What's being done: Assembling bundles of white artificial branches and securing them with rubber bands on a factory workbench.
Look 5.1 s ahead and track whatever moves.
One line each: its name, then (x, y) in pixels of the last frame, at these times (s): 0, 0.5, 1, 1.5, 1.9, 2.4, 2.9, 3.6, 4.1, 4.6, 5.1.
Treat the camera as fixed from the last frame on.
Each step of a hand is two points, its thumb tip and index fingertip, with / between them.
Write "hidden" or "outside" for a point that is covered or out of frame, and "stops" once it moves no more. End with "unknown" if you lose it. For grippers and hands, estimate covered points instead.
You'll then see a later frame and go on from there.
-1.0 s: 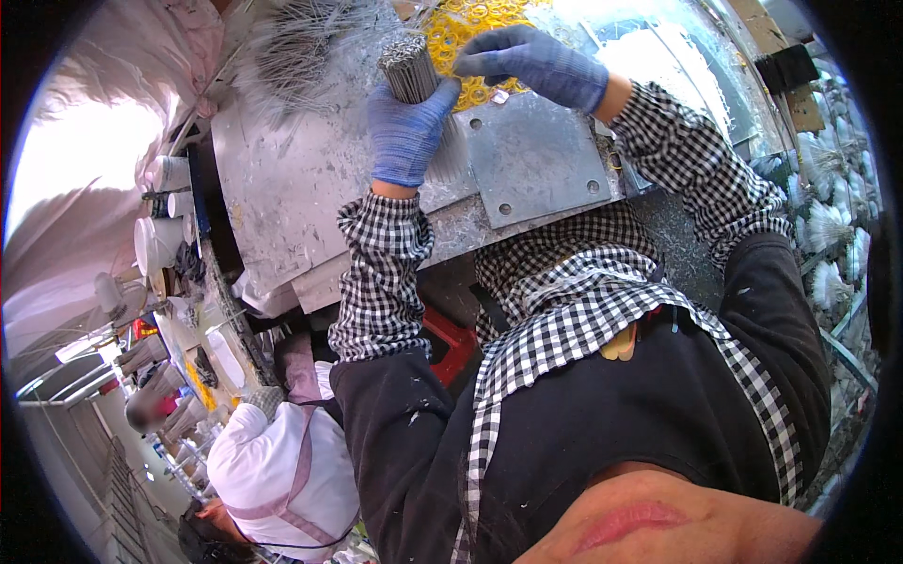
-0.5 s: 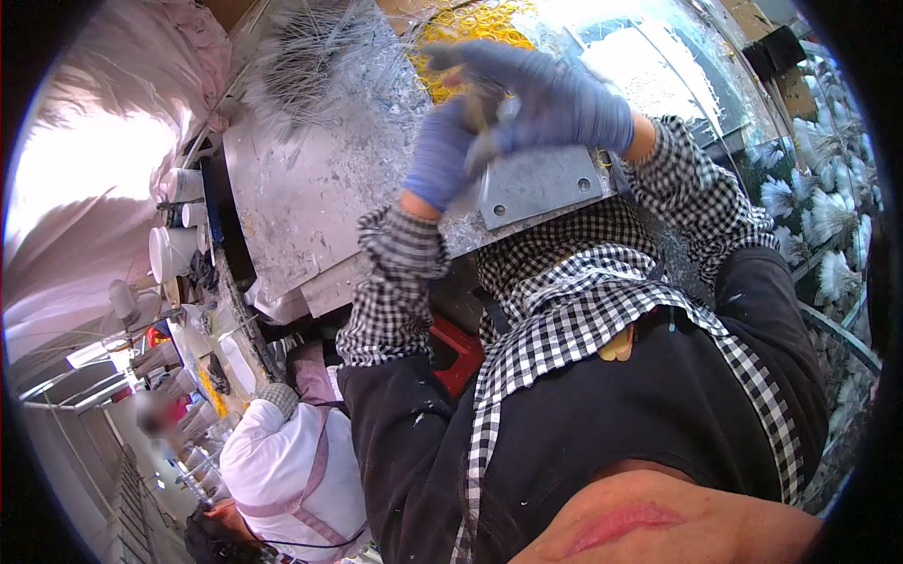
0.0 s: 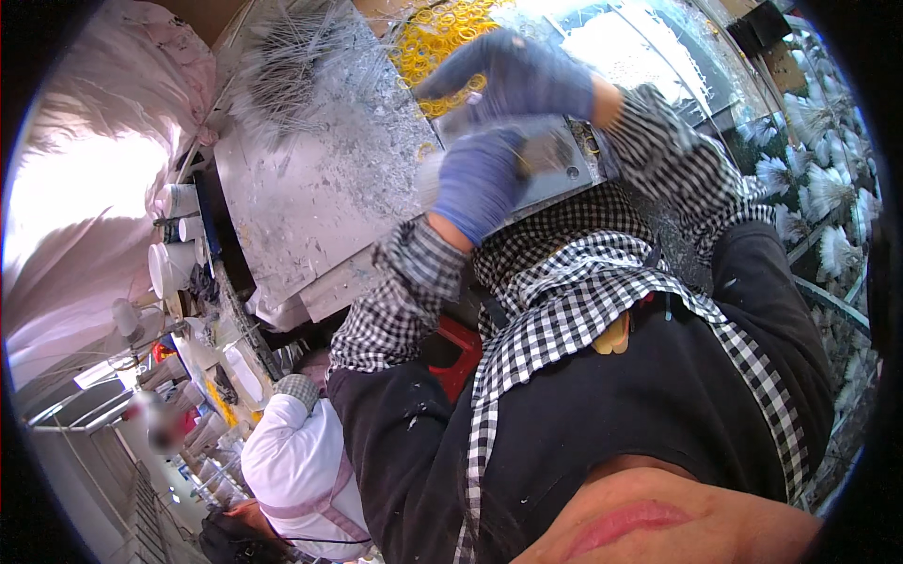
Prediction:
bundle of white-bristled wire branches: (494, 162) (466, 137) (505, 135) (493, 153) (456, 167) (462, 199) (502, 179) (493, 184) (501, 185) stops
yellow rubber band: (523, 155) hidden hidden hidden hidden (375, 201) (417, 168) (407, 172) (418, 170) (426, 166) (421, 164)
long thin spreading rod: (683, 78) (683, 78) (683, 78) (683, 78) (683, 78) (681, 85) (696, 78) (690, 84) (671, 105) (696, 101) (684, 117)
left hand: (524, 165)/(518, 149) (544, 145)/(522, 110) (493, 142)/(524, 123) (498, 161)/(515, 150) (419, 190)/(455, 158) (420, 197)/(417, 165) (474, 173)/(459, 147) (453, 180)/(451, 148) (469, 179)/(454, 148) (468, 170)/(471, 148) (475, 170)/(467, 144)
right hand: (465, 113)/(441, 66) (455, 135)/(418, 115) (583, 61)/(571, 39) (589, 121)/(574, 110) (582, 144)/(571, 130) (723, 170)/(725, 171) (738, 160)/(734, 158) (740, 159)/(739, 155) (741, 171)/(737, 157) (751, 185)/(751, 174) (712, 210)/(712, 212)

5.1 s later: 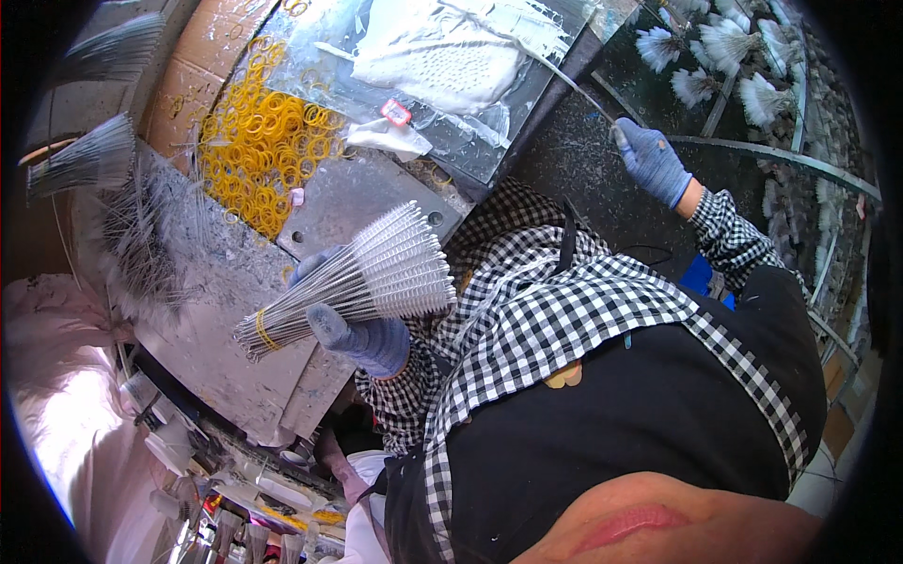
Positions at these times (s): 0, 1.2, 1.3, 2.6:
bundle of white-bristled wire branches: (350, 285) (365, 312) (365, 313) (402, 53)
yellow rubber band: (264, 330) (301, 375) (302, 375) hidden
long thin spreading rod: (531, 54) (488, 89) (488, 91) hidden
left hand: (309, 308)/(299, 262) (376, 320)/(308, 290) (376, 321)/(308, 291) (437, 31)/(451, 8)
right hand: (618, 134)/(619, 135) (592, 158)/(592, 155) (591, 159)/(590, 157) (502, 96)/(489, 8)

